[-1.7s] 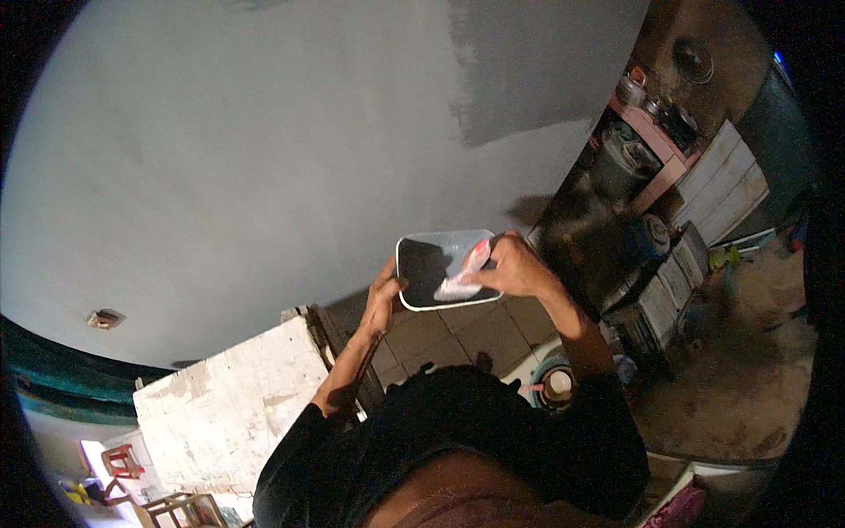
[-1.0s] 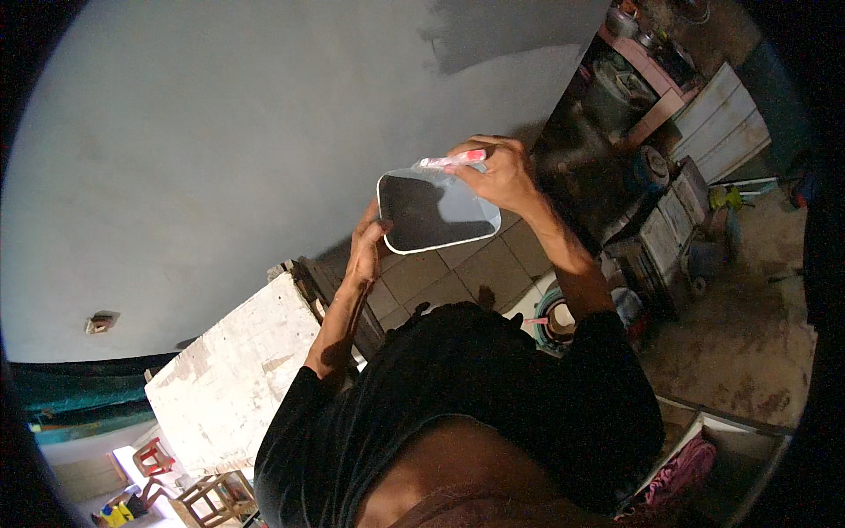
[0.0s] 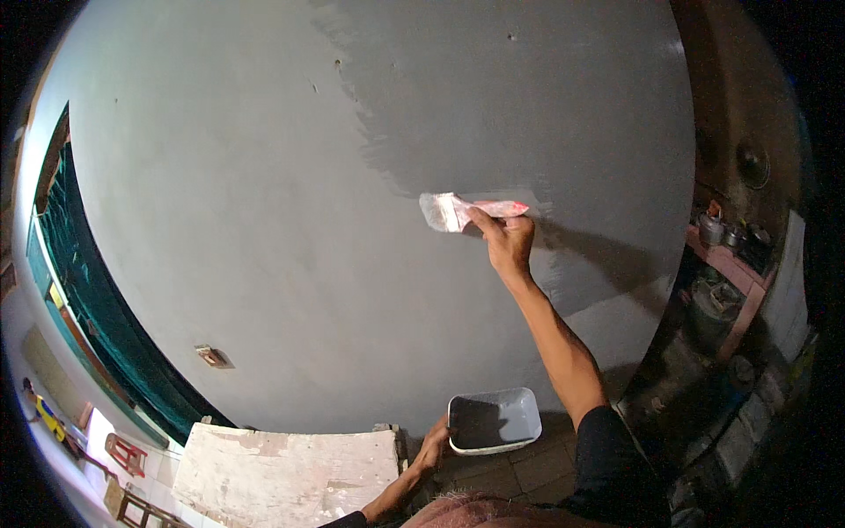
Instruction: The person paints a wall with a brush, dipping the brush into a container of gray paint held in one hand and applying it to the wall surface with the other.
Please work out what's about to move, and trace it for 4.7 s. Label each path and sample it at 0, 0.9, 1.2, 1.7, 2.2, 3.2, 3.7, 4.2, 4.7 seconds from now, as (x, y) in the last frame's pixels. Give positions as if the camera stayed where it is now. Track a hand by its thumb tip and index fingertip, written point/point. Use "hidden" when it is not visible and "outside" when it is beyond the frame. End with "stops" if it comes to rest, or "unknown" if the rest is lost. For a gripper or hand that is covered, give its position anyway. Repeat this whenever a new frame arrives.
paintbrush with pink and white handle: (470, 211) (449, 213) (586, 213) (448, 223) (483, 201) (388, 248) (582, 236) (493, 406) (493, 404)
rectangular plastic paint container: (494, 421) (467, 428) (471, 433) (461, 434) (470, 436) (456, 436) (458, 429) (481, 423) (488, 431)
left hand: (449, 425)/(457, 413) (419, 437)/(432, 420) (420, 444)/(431, 425) (411, 445)/(424, 431) (426, 452)/(429, 428) (405, 447)/(419, 435) (404, 439)/(420, 429) (439, 432)/(454, 423) (447, 439)/(453, 414)
right hand: (472, 211)/(477, 209) (446, 217)/(451, 218) (580, 207)/(587, 215) (442, 226)/(449, 232) (469, 200)/(480, 205) (385, 258)/(393, 261) (589, 232)/(591, 238) (490, 413)/(499, 406) (494, 410)/(499, 402)

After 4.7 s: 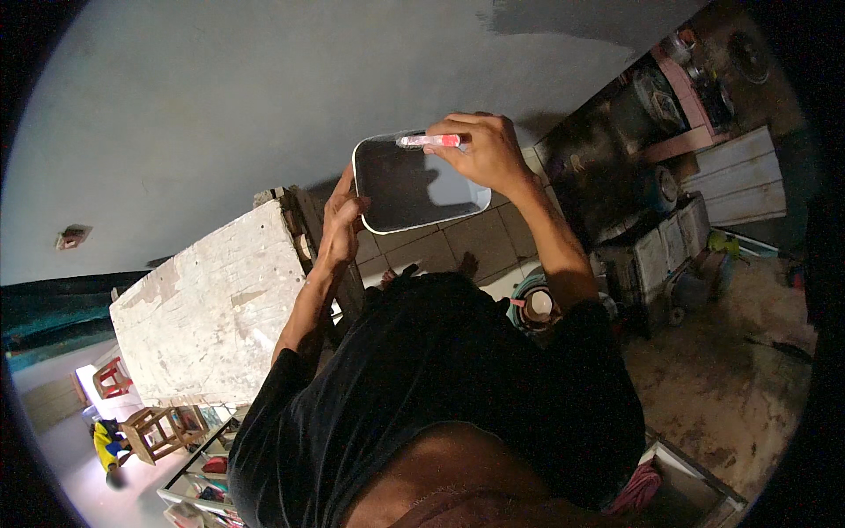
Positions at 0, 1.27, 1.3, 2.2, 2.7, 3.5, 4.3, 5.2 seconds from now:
paintbrush with pink and white handle: (428, 141) (458, 157) (457, 164) (491, 89) outside outside outside outside
rectangular plastic paint container: (420, 181) (429, 164) (428, 162) (428, 169) (386, 180) (371, 189) stops
left hand: (362, 201)/(363, 157) (368, 176)/(378, 144) (367, 176)/(379, 144) (361, 183)/(377, 149) (319, 209)/(332, 171) (303, 222)/(321, 188) (300, 220)/(318, 196) (302, 215)/(319, 191)
right hand: (429, 151)/(435, 138) (465, 166)/(476, 157) (462, 174)/(475, 166) (490, 91)/(495, 82) outside outside outside outside

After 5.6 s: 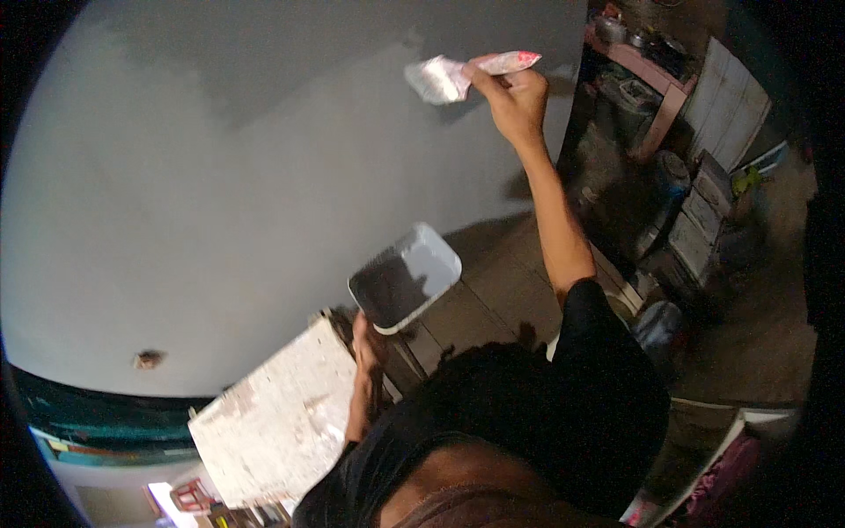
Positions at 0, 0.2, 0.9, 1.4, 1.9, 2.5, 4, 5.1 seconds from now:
paintbrush with pink and white handle: (469, 73) (439, 198) (436, 235) (458, 255) (439, 245) (450, 240) (445, 247) (299, 131)
rectangular plastic paint container: (405, 277) (420, 270) (443, 270) (445, 264) (448, 269) (450, 266) (432, 269) (397, 294)
left hand: (360, 314)/(375, 295) (373, 296)/(390, 281) (397, 296)/(407, 275) (402, 289)/(411, 269) (406, 292)/(416, 273) (405, 291)/(415, 270) (381, 292)/(399, 279) (352, 326)/(368, 312)
right hand: (479, 65)/(480, 63) (438, 206)/(439, 197) (438, 243)/(441, 232) (463, 260)/(463, 251) (444, 251)/(443, 243) (449, 247)/(448, 236) (447, 253)/(447, 246) (296, 142)/(299, 132)

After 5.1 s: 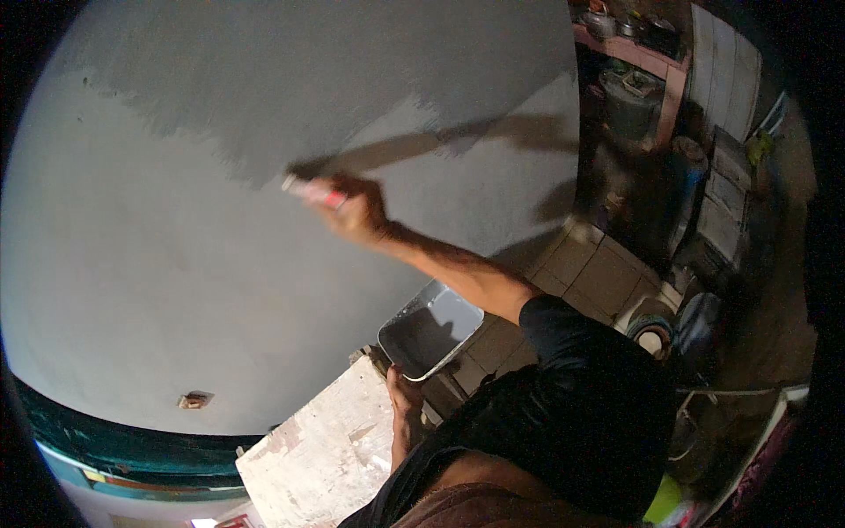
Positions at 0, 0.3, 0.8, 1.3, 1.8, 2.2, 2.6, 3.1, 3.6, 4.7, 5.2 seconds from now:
paintbrush with pink and white handle: (314, 191) (358, 125) (311, 186) (462, 62) (445, 286) (445, 303) (445, 296) (470, 308) (441, 290) (439, 294) (456, 317)
rectangular plastic paint container: (430, 329) (432, 327) (433, 331) (440, 325) (449, 319) (456, 314) (463, 314) (461, 307) (467, 312) (461, 321) (452, 314)
left hand: (390, 364)/(405, 349) (389, 363)/(408, 353) (393, 364)/(412, 350) (398, 362)/(414, 348) (409, 347)/(422, 333) (420, 342)/(430, 324) (427, 342)/(435, 321) (425, 332)/(436, 317) (422, 332)/(436, 315) (420, 344)/(430, 323) (415, 341)/(427, 326)
right hand: (313, 202)/(315, 193) (360, 128)/(361, 125) (318, 196)/(315, 190) (460, 61)/(466, 63) (452, 288)/(450, 278) (449, 308)/(448, 300) (448, 300)/(446, 293) (474, 316)/(475, 307) (443, 294)/(443, 284) (443, 299)/(443, 289) (460, 323)/(460, 312)

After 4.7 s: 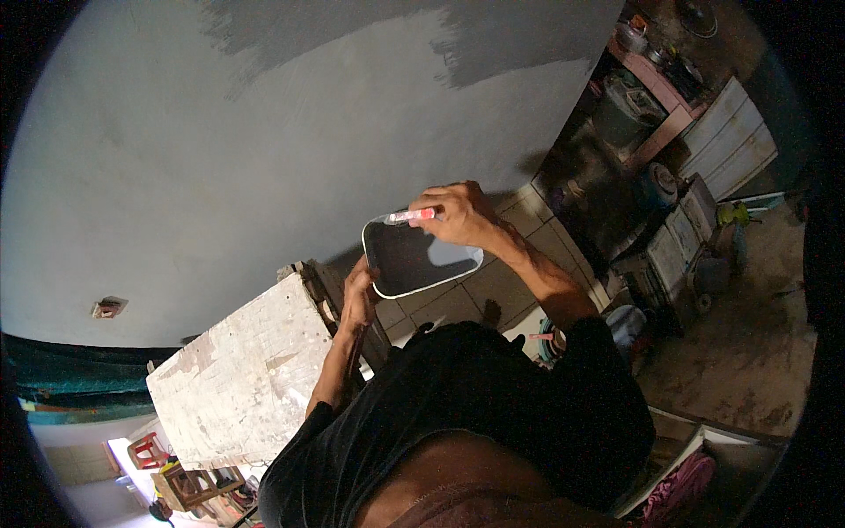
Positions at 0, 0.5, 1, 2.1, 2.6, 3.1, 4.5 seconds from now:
paintbrush with pink and white handle: (411, 215) (427, 246) (344, 87) (489, 35) (275, 119) (500, 65) (420, 238)
rectangular plastic paint container: (421, 253) (409, 243) (400, 259) (385, 265) (379, 271) (396, 260) (418, 251)
left hand: (371, 269)/(383, 247) (363, 264)/(375, 250) (348, 280)/(363, 267) (335, 298)/(351, 282) (331, 296)/(345, 283) (345, 287)/(361, 267) (372, 274)/(381, 253)
right hand: (414, 222)/(417, 211) (430, 255)/(432, 242) (345, 91)/(348, 85) (491, 36)/(492, 34) (283, 125)/(283, 116) (504, 64)/(505, 61) (422, 245)/(422, 235)

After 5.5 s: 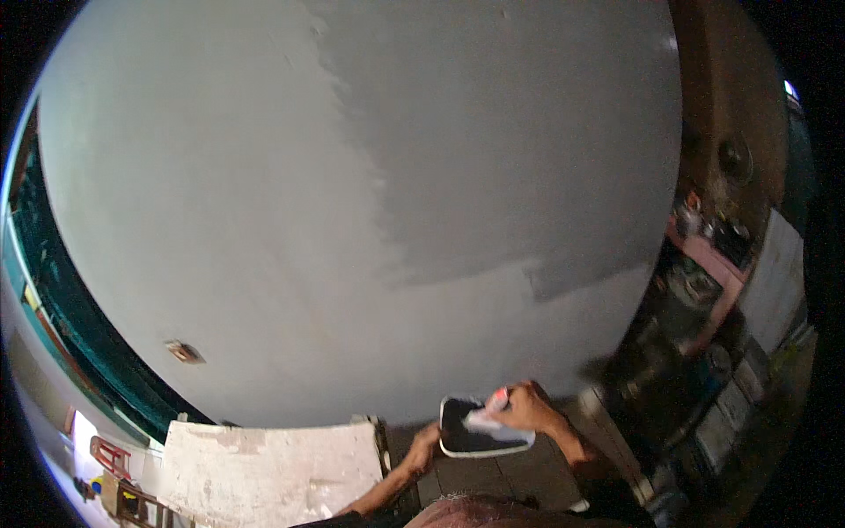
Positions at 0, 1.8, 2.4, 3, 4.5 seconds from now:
paintbrush with pink and white handle: (487, 412) (483, 412) (487, 422) (488, 414) (460, 320)
rectangular plastic paint container: (485, 428) (471, 443) (476, 433) (480, 434) (418, 452)
left hand: (443, 425)/(453, 419) (429, 440)/(440, 441) (435, 434)/(450, 435) (440, 433)/(449, 433) (366, 470)/(383, 461)
right hand: (487, 417)/(494, 408) (483, 422)/(487, 410) (488, 427)/(489, 419) (490, 420)/(494, 409) (455, 326)/(462, 321)

